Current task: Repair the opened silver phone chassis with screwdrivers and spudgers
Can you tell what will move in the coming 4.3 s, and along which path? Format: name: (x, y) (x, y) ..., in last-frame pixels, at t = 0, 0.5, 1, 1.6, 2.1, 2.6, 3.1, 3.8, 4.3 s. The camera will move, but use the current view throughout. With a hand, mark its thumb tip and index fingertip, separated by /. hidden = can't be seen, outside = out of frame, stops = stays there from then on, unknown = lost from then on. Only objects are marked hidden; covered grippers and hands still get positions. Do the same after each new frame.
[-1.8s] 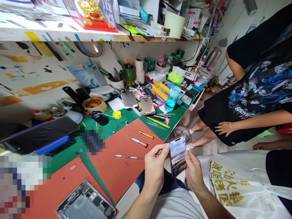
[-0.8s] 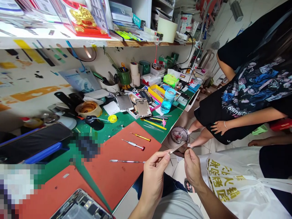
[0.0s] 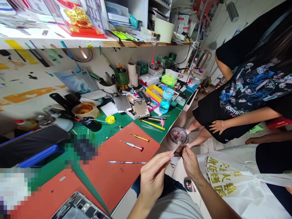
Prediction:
gold smartphone: (176, 148) (176, 148) (179, 141) (180, 139) (180, 139) (180, 145) (179, 150) (178, 152) (177, 154)
left hand: (167, 162)/(174, 156) (167, 162)/(175, 158) (174, 154)/(181, 147) (177, 151)/(183, 142) (175, 148)/(184, 143) (171, 159)/(176, 155) (156, 174)/(158, 179) (175, 167)/(176, 156) (174, 167)/(175, 158)
right hand: (182, 148)/(178, 150) (180, 147)/(175, 150) (178, 144)/(175, 148) (178, 142)/(174, 146) (179, 146)/(179, 146) unknown

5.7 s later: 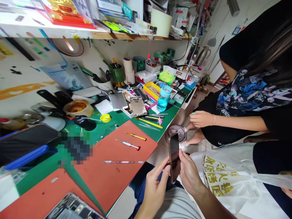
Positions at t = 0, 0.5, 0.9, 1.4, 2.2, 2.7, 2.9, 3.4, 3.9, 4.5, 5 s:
gold smartphone: (174, 158) (171, 167) (171, 168) (170, 168) (170, 166) (169, 164) (170, 163) (170, 162) (170, 157) (167, 165) (167, 169)
left hand: (169, 166)/(171, 156) (165, 159)/(164, 144) (163, 160)/(162, 145) (163, 161)/(163, 146) (162, 161)/(163, 146) (159, 152)/(165, 148) (158, 149)/(164, 151) (158, 155)/(162, 149) (159, 157)/(163, 150) (164, 158)/(163, 147) (163, 156)/(163, 148)
right hand: (179, 149)/(175, 148) (174, 155)/(170, 153) (175, 156)/(168, 154) (175, 156)/(168, 153) (176, 155)/(171, 148) (176, 155)/(172, 152) (177, 157)/(174, 160) (179, 156)/(176, 165) (178, 155)/(175, 162) (172, 155)/(165, 153) (171, 157)/(165, 155)

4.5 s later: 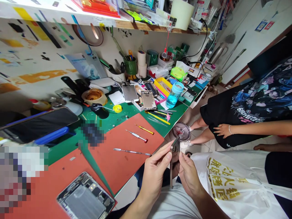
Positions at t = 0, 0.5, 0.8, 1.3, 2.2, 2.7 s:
left hand: (172, 153)/(172, 143) (172, 151)/(172, 144) (171, 150)/(171, 143) (170, 151)/(170, 141) (171, 148)/(173, 142) (170, 146)/(174, 145)

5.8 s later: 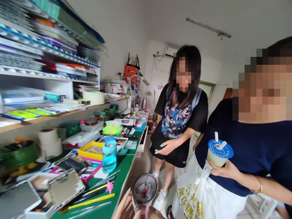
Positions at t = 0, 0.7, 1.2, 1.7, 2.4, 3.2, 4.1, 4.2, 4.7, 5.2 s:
gold smartphone: (136, 206) outside outside outside outside outside outside outside outside outside
right hand: (223, 161)/(216, 164) outside/(137, 216) outside outside outside/(122, 218) outside/(123, 216) (145, 201)/(141, 215) (146, 198)/(143, 211) (137, 200)/(132, 213) outside/(120, 218)

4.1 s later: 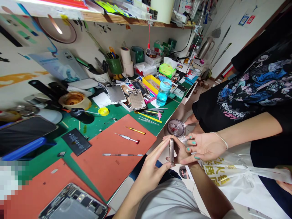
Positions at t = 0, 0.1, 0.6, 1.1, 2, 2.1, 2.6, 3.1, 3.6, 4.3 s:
gold smartphone: (172, 151) (172, 152) (172, 153) (173, 153) (173, 153) (173, 153) (171, 150) (170, 150) (168, 155) (167, 158)
left hand: (173, 163)/(170, 140) (173, 163)/(170, 140) (172, 164)/(170, 141) (173, 164)/(171, 142) (176, 165)/(172, 140) (177, 166)/(172, 139) (177, 160)/(169, 134) (175, 158)/(170, 135) (170, 154)/(168, 134) (163, 149)/(164, 133)
right hand: (183, 142)/(178, 147) (186, 142)/(182, 147) (183, 141)/(177, 146) (165, 162)/(164, 139) (202, 141)/(201, 140) (199, 142)/(199, 145) (188, 137)/(191, 136) (169, 166)/(166, 148) (163, 172)/(163, 152) (160, 177)/(163, 153)

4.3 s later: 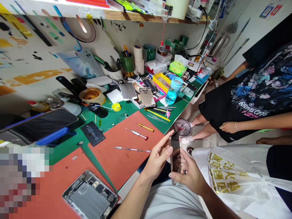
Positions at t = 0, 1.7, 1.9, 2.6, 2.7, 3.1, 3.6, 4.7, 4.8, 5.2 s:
left hand: (173, 148)/(174, 132) (168, 141)/(174, 133) (168, 143)/(173, 132) (169, 148)/(173, 134) (169, 148)/(174, 134) (168, 148)/(173, 135) (168, 148)/(174, 135) (162, 143)/(166, 139) (160, 144)/(164, 141) (168, 153)/(164, 136)
right hand: (168, 174)/(171, 151) (169, 171)/(179, 146) (169, 171)/(178, 147) (168, 171)/(177, 146) (168, 172)/(176, 146) (168, 170)/(179, 146) (168, 169)/(179, 146) (169, 167)/(171, 155) (169, 167)/(171, 155) (170, 168)/(170, 159)

